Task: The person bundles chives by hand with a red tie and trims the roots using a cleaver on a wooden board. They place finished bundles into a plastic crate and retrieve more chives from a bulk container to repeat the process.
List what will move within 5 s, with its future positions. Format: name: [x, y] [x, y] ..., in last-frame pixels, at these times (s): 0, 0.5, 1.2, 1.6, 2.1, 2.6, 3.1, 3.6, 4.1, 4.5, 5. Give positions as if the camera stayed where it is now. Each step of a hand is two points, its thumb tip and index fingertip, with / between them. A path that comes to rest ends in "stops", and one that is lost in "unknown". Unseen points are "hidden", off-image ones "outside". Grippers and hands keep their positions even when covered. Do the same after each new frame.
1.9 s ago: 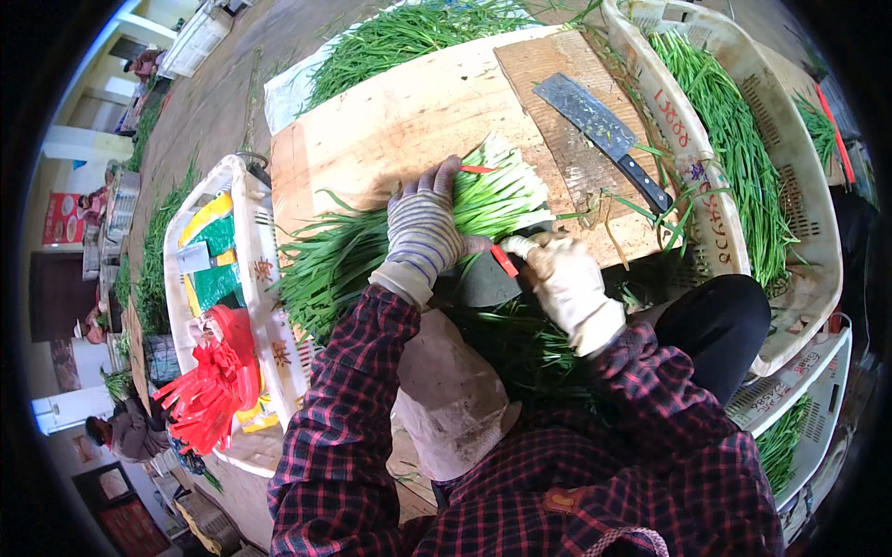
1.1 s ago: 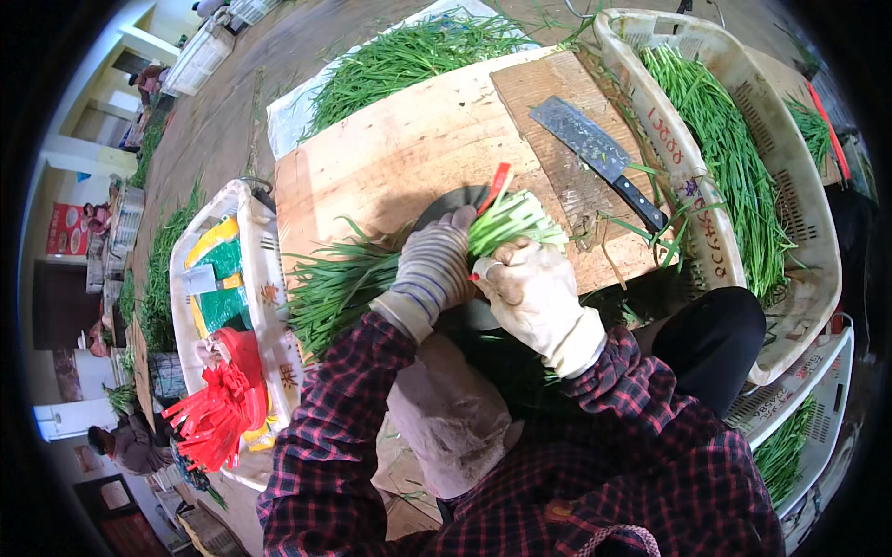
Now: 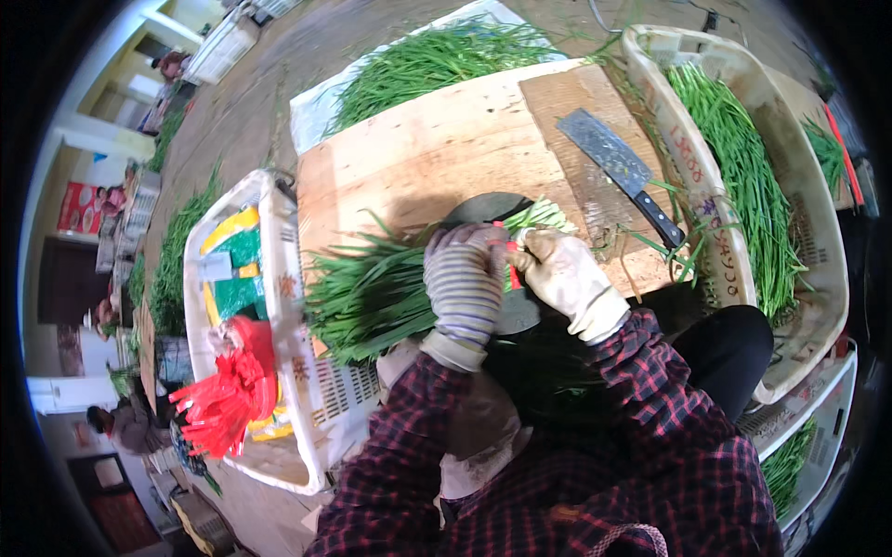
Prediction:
tied bundle of chives: [425, 273] [422, 279] [431, 264] [442, 258] [455, 258] [508, 90] [468, 197] [483, 214] [473, 196] [490, 186] [494, 185]
red tie strip: [510, 258] [499, 247] [497, 243] [499, 262] [503, 261] [457, 157] [489, 166] [529, 194] [528, 171] [571, 187] hidden
black-handled cleaver: [617, 163] [617, 163] [617, 163] [617, 163] [617, 163] [617, 163] [611, 161] [601, 155] [636, 132] [640, 170] [616, 188]
left hand: [501, 244]/[499, 232] [492, 233]/[480, 222] [489, 225]/[485, 217] [491, 231]/[492, 220] [506, 240]/[502, 228] [448, 119]/[432, 96] [474, 134]/[463, 124] [523, 160]/[508, 146] [546, 210]/[519, 157] [573, 213]/[558, 141] [593, 206]/[571, 147]
right hand: [514, 255]/[524, 249] [485, 210]/[498, 205] [487, 204]/[487, 198] [473, 199]/[485, 199] [498, 204]/[505, 206] [453, 345]/[471, 319] [644, 205]/[642, 205] [638, 197]/[638, 181] [661, 192]/[670, 187] [680, 231]/[689, 232] [659, 242]/[659, 243]

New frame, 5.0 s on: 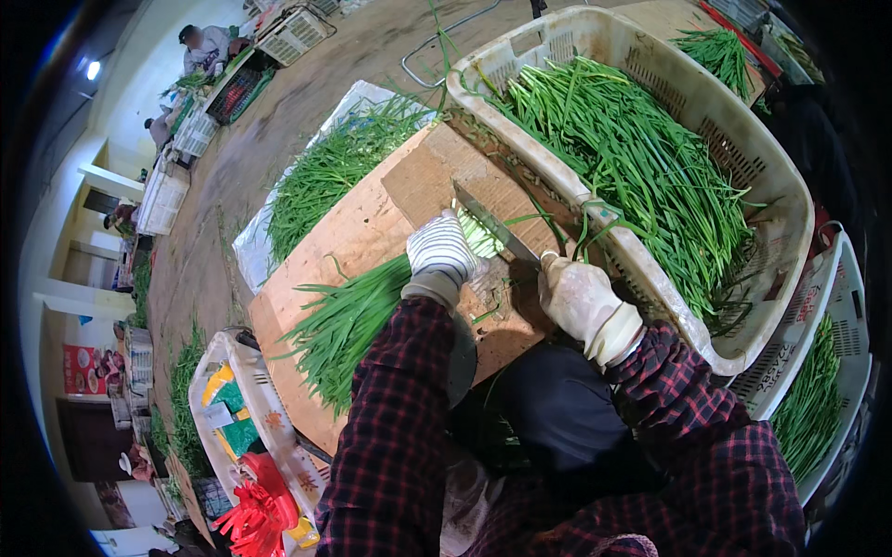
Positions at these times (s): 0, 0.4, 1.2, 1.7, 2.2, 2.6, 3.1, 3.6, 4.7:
tied bundle of chives: [390, 290] [394, 284] [388, 307] [396, 364] [396, 373] [396, 354] [419, 369] [440, 363] [458, 371]
red tie strip: hidden hidden [425, 286] [443, 396] [456, 406] [466, 388] [473, 434] [502, 457] [517, 444]
black-handled cleaver: [505, 234] [478, 205] [489, 210] [501, 220] stops
left hand: [485, 266]/[446, 220] [489, 262]/[451, 220] [428, 314]/[407, 271] [436, 388]/[456, 362] [457, 439]/[435, 411] [472, 405]/[470, 381] [477, 457]/[494, 418] [504, 455]/[502, 422] [509, 444]/[517, 426]
right hand: [550, 276]/[552, 275] [518, 243]/[517, 239] [511, 234]/[519, 209] [523, 436]/[534, 434] [504, 410]/[519, 400] [505, 443]/[517, 441] [495, 421]/[491, 410] [482, 420]/[496, 390] [474, 373]/[466, 313]

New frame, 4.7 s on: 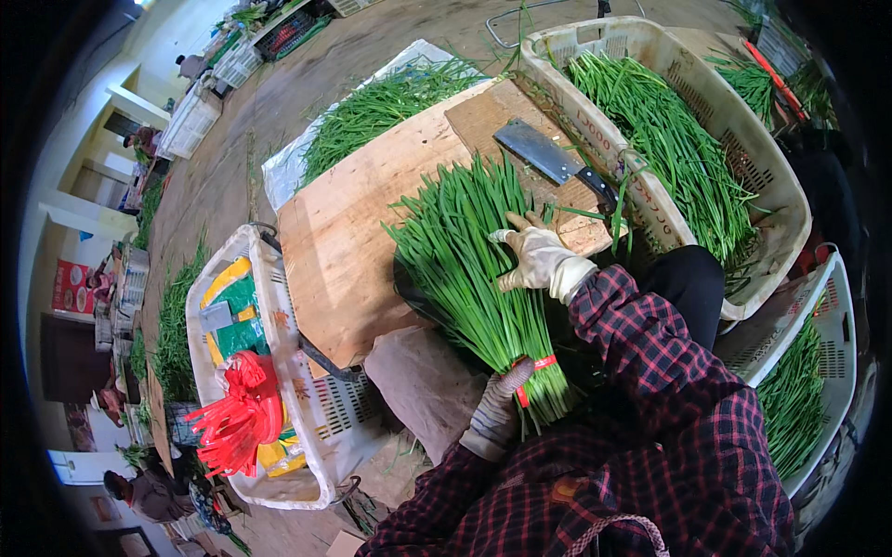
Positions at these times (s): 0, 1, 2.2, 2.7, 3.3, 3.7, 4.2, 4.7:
tied bundle of chives: [488, 285] [464, 288] [494, 276] [661, 249] [825, 312] [818, 359] [865, 355] [822, 361]
red tie strip: [532, 368] [488, 349] [494, 315] [626, 336] [754, 364] [758, 388] [829, 297] [830, 318]
left hand: [527, 363]/[532, 352] [453, 351]/[496, 326] [456, 344]/[464, 317] [573, 314]/[581, 295] [784, 375]/[776, 336] [782, 409]/[782, 372] [778, 320]/[788, 285] [833, 366]/[830, 331]
right hand: [502, 290]/[502, 236] [600, 152]/[600, 161] [497, 327]/[505, 327] [652, 360]/[648, 313] [806, 396]/[801, 375] [802, 413]/[831, 376] [843, 358]/[857, 283] [786, 398]/[812, 367]

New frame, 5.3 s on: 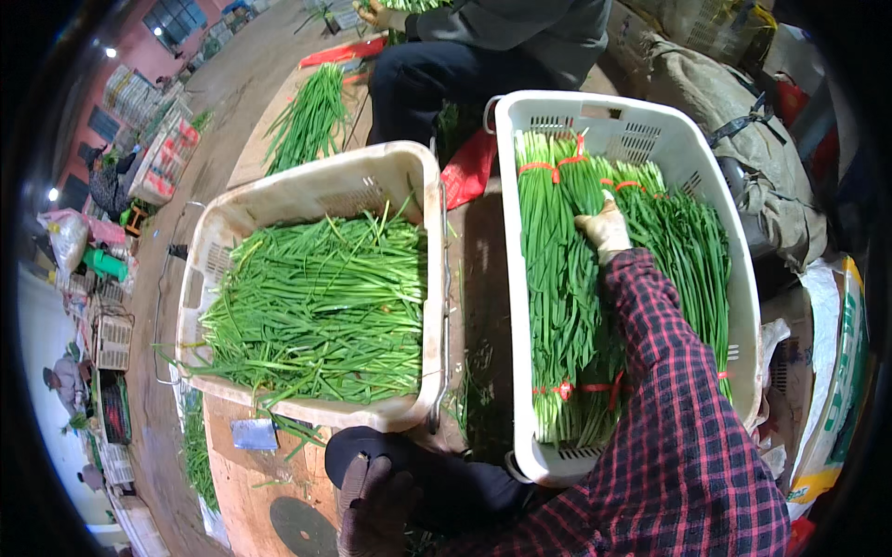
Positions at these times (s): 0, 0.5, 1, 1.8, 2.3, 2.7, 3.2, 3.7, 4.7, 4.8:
tied bundle of chives: [592, 237] [616, 212] [623, 214] [637, 204] stops
red tie strip: [571, 159] [584, 151] [557, 169] [540, 169] stops
loose bunch of chives: hidden hidden hidden [320, 350] [314, 354] [316, 350] [327, 331] [316, 328] [316, 299] [312, 298]
left hand: [364, 504]/[375, 463] [412, 530]/[418, 480] [321, 521]/[326, 495] [348, 364]/[343, 346] [319, 343]/[320, 329] [365, 387]/[367, 390] [383, 372]/[381, 376] [369, 338]/[367, 339] [349, 310]/[375, 315] [356, 314]/[373, 313]
right hand: [581, 217]/[605, 193] [597, 199]/[617, 175] [572, 232]/[578, 196] [408, 379]/[389, 326] [397, 366]/[389, 329] [394, 336]/[392, 314] [389, 312]/[382, 278] [404, 323]/[376, 274] [357, 294]/[370, 282] [361, 296]/[369, 285]

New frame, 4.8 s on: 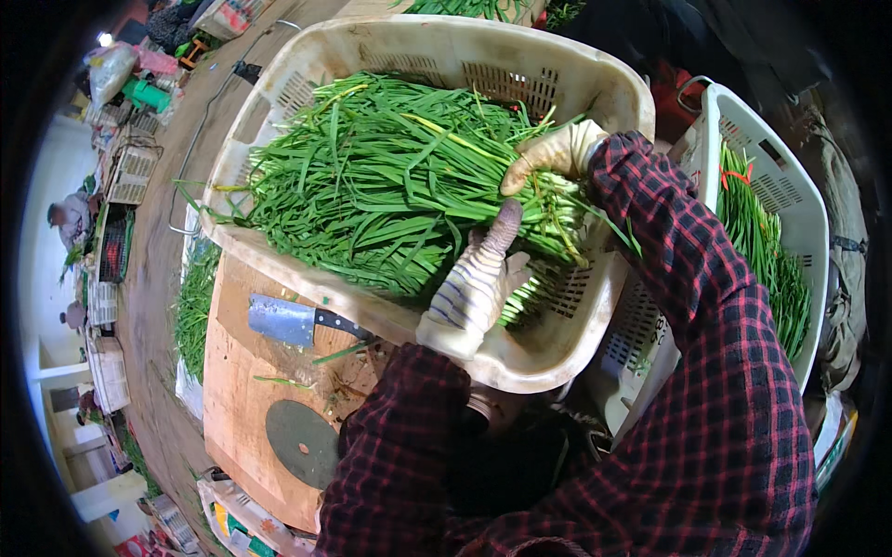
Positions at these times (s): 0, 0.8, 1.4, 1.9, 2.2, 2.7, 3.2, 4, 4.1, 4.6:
loose bunch of chives: [439, 174] [94, 185] [175, 330] [302, 453] [307, 456] [315, 447] [314, 460] [317, 439] [319, 441] [325, 451]
left hand: [509, 221]/[505, 221] [111, 194]/[160, 123] [176, 371]/[211, 296] [359, 490]/[376, 448] [392, 480]/[397, 456] [386, 480]/[397, 457] [382, 484]/[401, 456] [398, 461]/[411, 448] [398, 463]/[413, 448] [367, 500]/[390, 460]
right hand: [513, 199]/[506, 186] [154, 198]/[184, 150] [212, 347]/[197, 294] [388, 516]/[362, 467] [399, 526]/[369, 471] [338, 476]/[325, 453] [421, 548]/[394, 531] [341, 490]/[342, 466] [341, 490]/[341, 469] [425, 516]/[422, 514]

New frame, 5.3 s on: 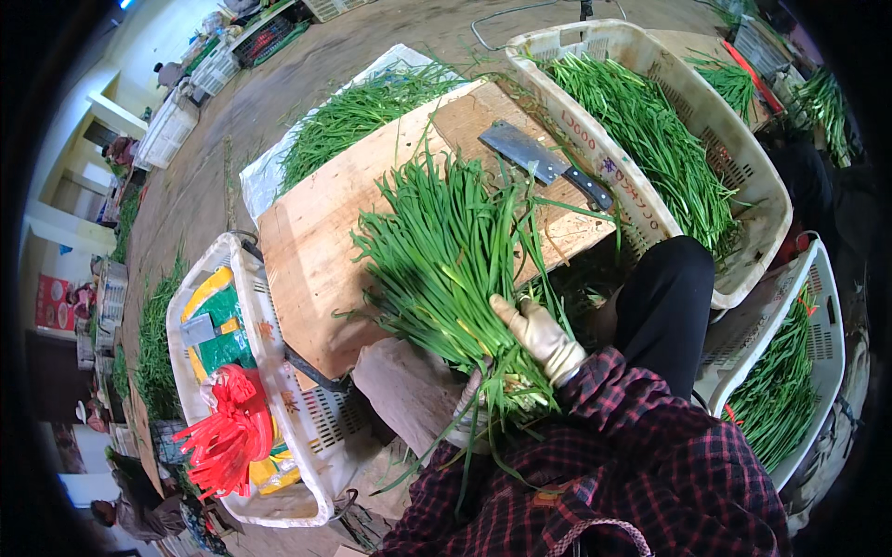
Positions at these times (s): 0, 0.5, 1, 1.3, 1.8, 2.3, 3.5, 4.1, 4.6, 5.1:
loose bunch of chives: [463, 278] [457, 280] [448, 285] [460, 286] [454, 284] [450, 290] [489, 234] [391, 161] [419, 174] [419, 164]
left hand: [481, 372]/[497, 364] [492, 378]/[502, 370] [498, 374]/[505, 368] [508, 374]/[514, 370] [493, 360]/[493, 358] [409, 350]/[400, 356] [524, 363]/[477, 295] [396, 236]/[366, 169] [387, 227]/[398, 217] [419, 240]/[419, 200]
right hand: [495, 300]/[508, 299] [485, 291]/[521, 270] [498, 312]/[501, 303] [501, 457]/[479, 438] [469, 261]/[489, 250] [553, 285]/[572, 256] [504, 257]/[495, 238] [407, 185]/[360, 187] [425, 207]/[413, 177] [437, 196]/[401, 184]

